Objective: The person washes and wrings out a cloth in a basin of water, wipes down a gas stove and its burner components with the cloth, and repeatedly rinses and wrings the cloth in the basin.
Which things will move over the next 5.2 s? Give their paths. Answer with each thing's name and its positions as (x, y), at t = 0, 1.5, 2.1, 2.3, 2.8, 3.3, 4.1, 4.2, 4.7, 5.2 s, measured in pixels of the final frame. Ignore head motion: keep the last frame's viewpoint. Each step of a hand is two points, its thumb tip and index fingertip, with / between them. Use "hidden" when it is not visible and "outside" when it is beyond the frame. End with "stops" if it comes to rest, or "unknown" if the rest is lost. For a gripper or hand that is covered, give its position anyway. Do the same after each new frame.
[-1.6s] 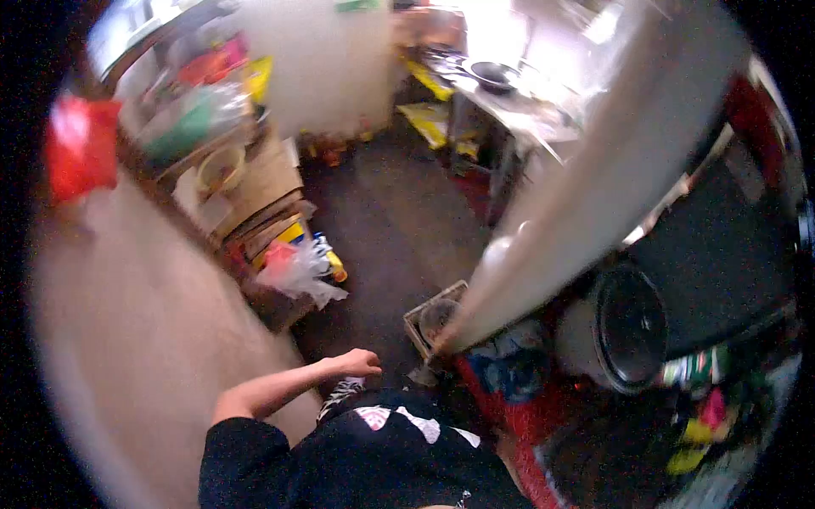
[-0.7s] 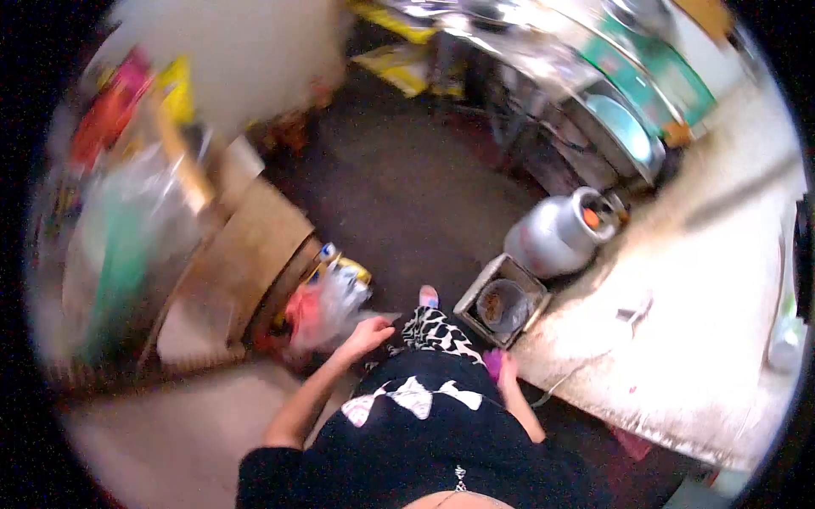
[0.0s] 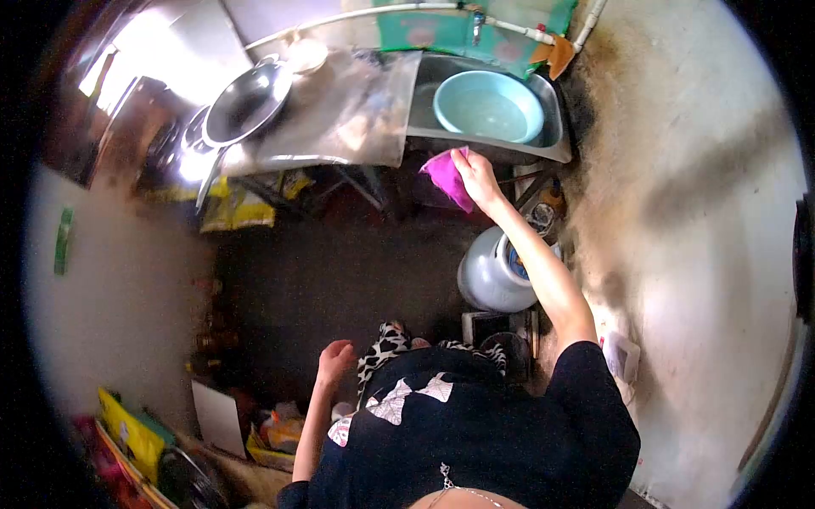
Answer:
purple cloth: (447, 177) (486, 109) (474, 114) (468, 113) (473, 118) (473, 120) (463, 103) (470, 104) (464, 106) (477, 106)
left hand: (349, 345)/(351, 341) (465, 111)/(474, 114) (467, 110)/(477, 114) (465, 100)/(476, 107) (461, 106)/(472, 116) (466, 117)/(474, 123) (460, 102)/(472, 107) (463, 105)/(472, 109) (461, 111)/(470, 114) (467, 105)/(464, 116)
right hand: (455, 152)/(453, 164) (466, 94)/(471, 99) (472, 95)/(475, 106) (474, 104)/(477, 110) (488, 107)/(492, 110) (482, 98)/(487, 108) (464, 101)/(468, 105) (460, 93)/(462, 102) (463, 100)/(465, 103) (499, 97)/(495, 83)

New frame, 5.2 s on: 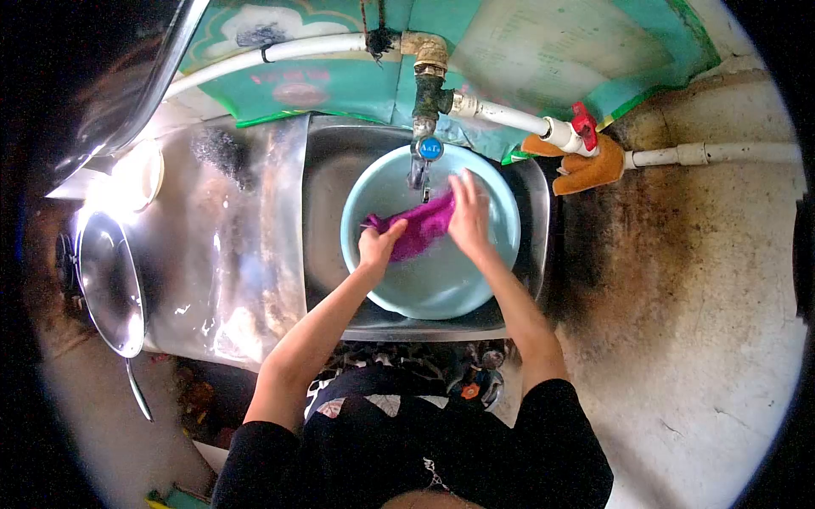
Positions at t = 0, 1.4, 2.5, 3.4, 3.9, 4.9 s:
purple cloth: (415, 227) (432, 256) hidden (124, 444) (110, 437) (97, 366)
left hand: (398, 223)/(395, 233) (433, 243)/(438, 250) (421, 259)/(415, 255) (148, 458)/(121, 426) (109, 436)/(105, 429) (93, 387)/(85, 378)
right hand: (454, 205)/(450, 180) (432, 228)/(406, 224) (429, 210)/(425, 215) (112, 441)/(109, 433) (105, 432)/(100, 421) (108, 365)/(108, 353)

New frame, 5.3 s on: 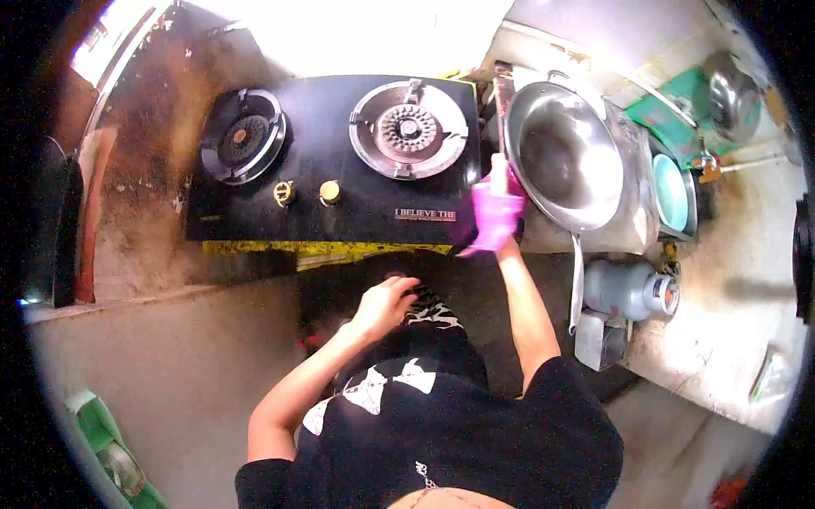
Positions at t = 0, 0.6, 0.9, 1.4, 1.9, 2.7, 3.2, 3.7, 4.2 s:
purple cloth: (493, 214) (423, 208) (299, 206) (192, 209) (238, 205) (452, 194) (456, 238) (412, 234) (235, 235)
left hand: (413, 297)/(414, 282) (350, 325)/(347, 318) (322, 344)/(318, 336) (304, 380)/(301, 375) (303, 372)/(303, 366) (340, 341)/(339, 334) (319, 352)/(321, 345) (294, 361)/(300, 358) (288, 377)/(295, 374)
right hand: (468, 196)/(487, 166) (396, 246)/(390, 208) (302, 238)/(275, 226) (188, 245)/(186, 232) (230, 235)/(222, 205) (457, 161)/(474, 137) (481, 226)/(480, 226) (424, 227)/(415, 220) (236, 227)/(237, 223)

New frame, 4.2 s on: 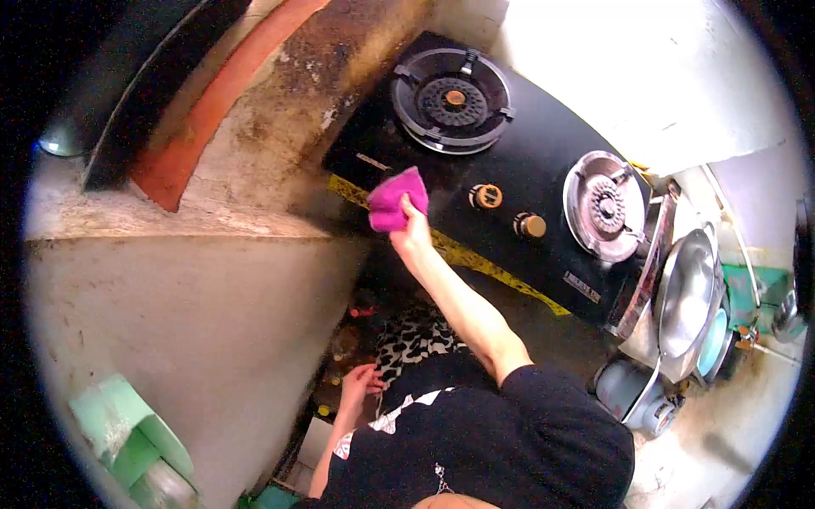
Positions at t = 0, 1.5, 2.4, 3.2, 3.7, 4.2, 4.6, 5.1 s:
purple cloth: (396, 200) (606, 300) (610, 299) (645, 185) (633, 169) (480, 54) (517, 77) (536, 185)
round metal burner pan support: (605, 206) (605, 206) (608, 202) (512, 223) (480, 228) (450, 228) (434, 233) (439, 250)
left hand: (370, 368)/(375, 366) (417, 328)/(415, 327) (596, 217)/(595, 215) (482, 259)/(468, 244) (447, 270)/(430, 257) (438, 279)/(415, 271) (411, 284)/(387, 275) (404, 303)/(391, 288)
right hand: (405, 193)/(403, 187) (594, 308)/(604, 292) (613, 302)/(609, 308) (651, 185)/(644, 194) (637, 155)/(632, 161) (480, 53)/(482, 61) (523, 90)/(517, 71) (531, 210)/(523, 187)

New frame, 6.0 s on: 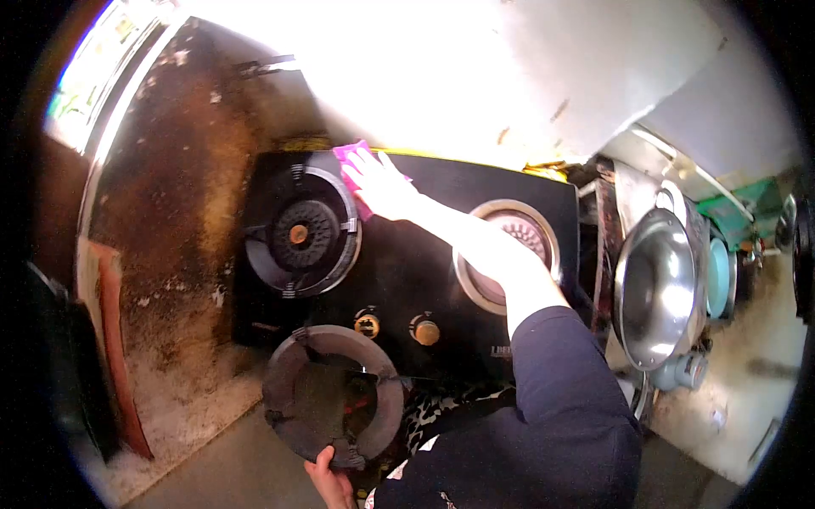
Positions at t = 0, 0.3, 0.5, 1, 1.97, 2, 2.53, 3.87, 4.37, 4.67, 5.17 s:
purple cloth: (358, 172) (464, 184) (558, 195) (382, 235) (555, 183) (556, 182) (570, 216) (586, 248) (529, 199) (572, 275) (472, 331)
round metal burner pan support: (334, 396) (334, 387) (337, 388) (331, 396) (347, 382) (348, 383) (338, 396) (325, 406) (328, 395) (333, 390) (338, 409)
left hand: (329, 450)/(316, 439) (324, 444)/(311, 432) (326, 443)/(314, 430) (322, 451)/(312, 440) (340, 439)/(327, 422) (341, 440)/(328, 423) (321, 448)/(311, 441) (311, 458)/(302, 446) (317, 448)/(307, 443) (311, 443)/(304, 439) (317, 462)/(307, 451)
right hand: (358, 195)/(349, 166) (458, 185)/(466, 156) (539, 202)/(555, 178) (369, 252)/(358, 227) (557, 177)/(562, 180) (562, 177)/(567, 179) (568, 219)/(578, 213) (580, 246)/(580, 239) (539, 206)/(536, 203) (568, 283)/(568, 284) (462, 353)/(461, 345)

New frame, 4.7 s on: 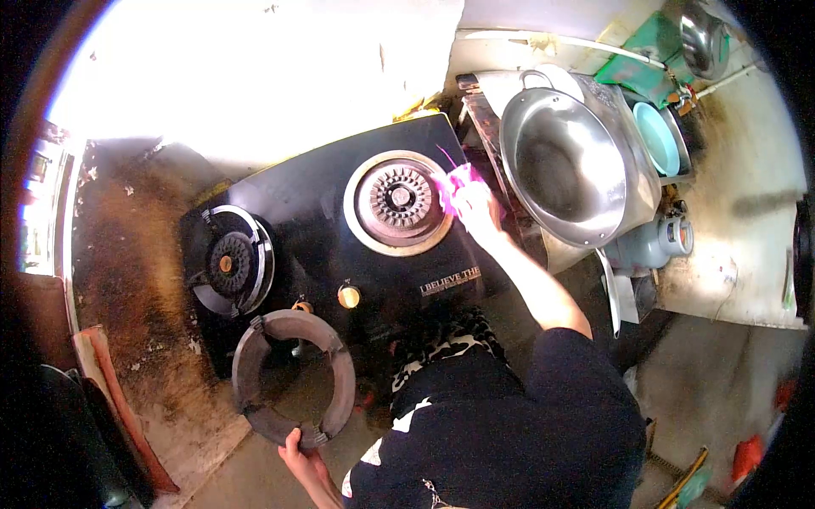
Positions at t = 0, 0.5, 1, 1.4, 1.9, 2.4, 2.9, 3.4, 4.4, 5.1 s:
purple cloth: (456, 188) (382, 278) (346, 210) (426, 240) (428, 162) (428, 106) (434, 165) (343, 187) (394, 278) (349, 244)
right hand: (455, 197)/(456, 198) (384, 301)/(377, 294) (341, 226)/(337, 199) (427, 254)/(416, 245) (434, 178)/(425, 165) (428, 104)/(427, 96) (415, 153)/(424, 144) (348, 197)/(340, 196) (400, 280)/(393, 283) (358, 252)/(352, 249)

